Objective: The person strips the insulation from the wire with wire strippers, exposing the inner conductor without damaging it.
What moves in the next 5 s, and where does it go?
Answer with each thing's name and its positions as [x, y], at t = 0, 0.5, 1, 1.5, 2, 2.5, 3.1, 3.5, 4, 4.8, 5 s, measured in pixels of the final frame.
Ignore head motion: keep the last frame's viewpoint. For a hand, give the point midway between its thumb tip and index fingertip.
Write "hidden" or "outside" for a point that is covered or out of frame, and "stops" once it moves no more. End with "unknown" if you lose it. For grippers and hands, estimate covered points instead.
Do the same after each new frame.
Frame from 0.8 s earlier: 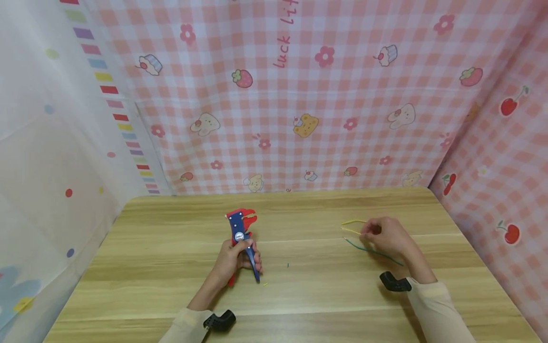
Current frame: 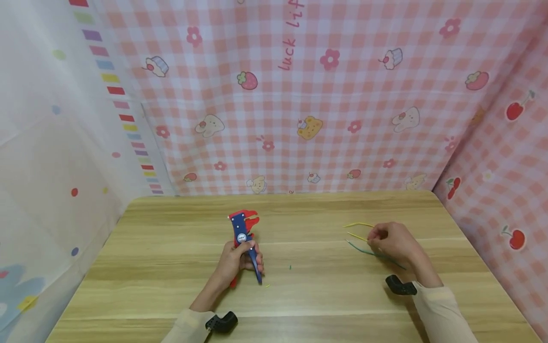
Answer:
yellow wire: [371, 226] [371, 226] [371, 226] [372, 225] [372, 224] [374, 223] [375, 218] [368, 217] [360, 217] [349, 219] [348, 219]
right hand: [364, 238] [368, 225] [364, 222] [361, 222] [361, 221] [363, 221] [364, 214] [358, 214] [352, 216] [341, 218] [339, 218]

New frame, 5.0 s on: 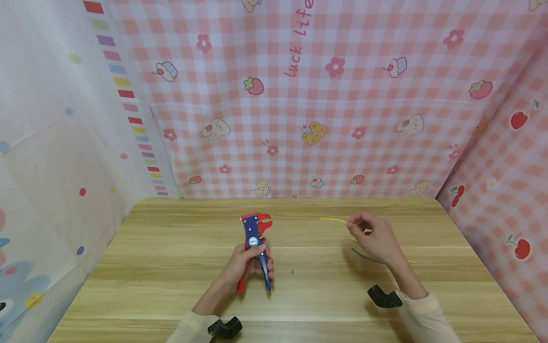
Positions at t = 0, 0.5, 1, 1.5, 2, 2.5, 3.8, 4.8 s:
red and blue wire stripper: [253, 244] [261, 247] [266, 250] [270, 253] [273, 256] [275, 259] [273, 263] [269, 257]
yellow wire: [351, 224] [345, 226] [339, 227] [331, 231] [326, 234] [324, 236] [321, 240] [326, 237]
left hand: [266, 246] [273, 251] [278, 253] [282, 256] [285, 261] [286, 262] [287, 272] [286, 266]
right hand: [342, 223] [338, 224] [332, 226] [325, 230] [321, 233] [320, 234] [317, 239] [321, 236]

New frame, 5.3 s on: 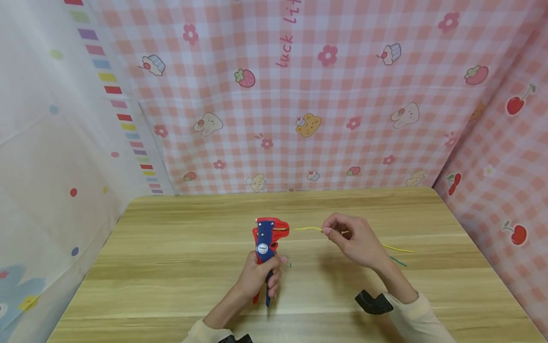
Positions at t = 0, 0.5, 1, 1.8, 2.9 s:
red and blue wire stripper: [264, 252] [266, 251] [265, 250] [258, 246] [238, 253]
yellow wire: [325, 231] [330, 226] [335, 221] [348, 219] [366, 222]
left hand: [281, 259] [284, 255] [283, 254] [275, 249] [256, 254]
right hand: [320, 229] [324, 225] [330, 221] [341, 218] [357, 221]

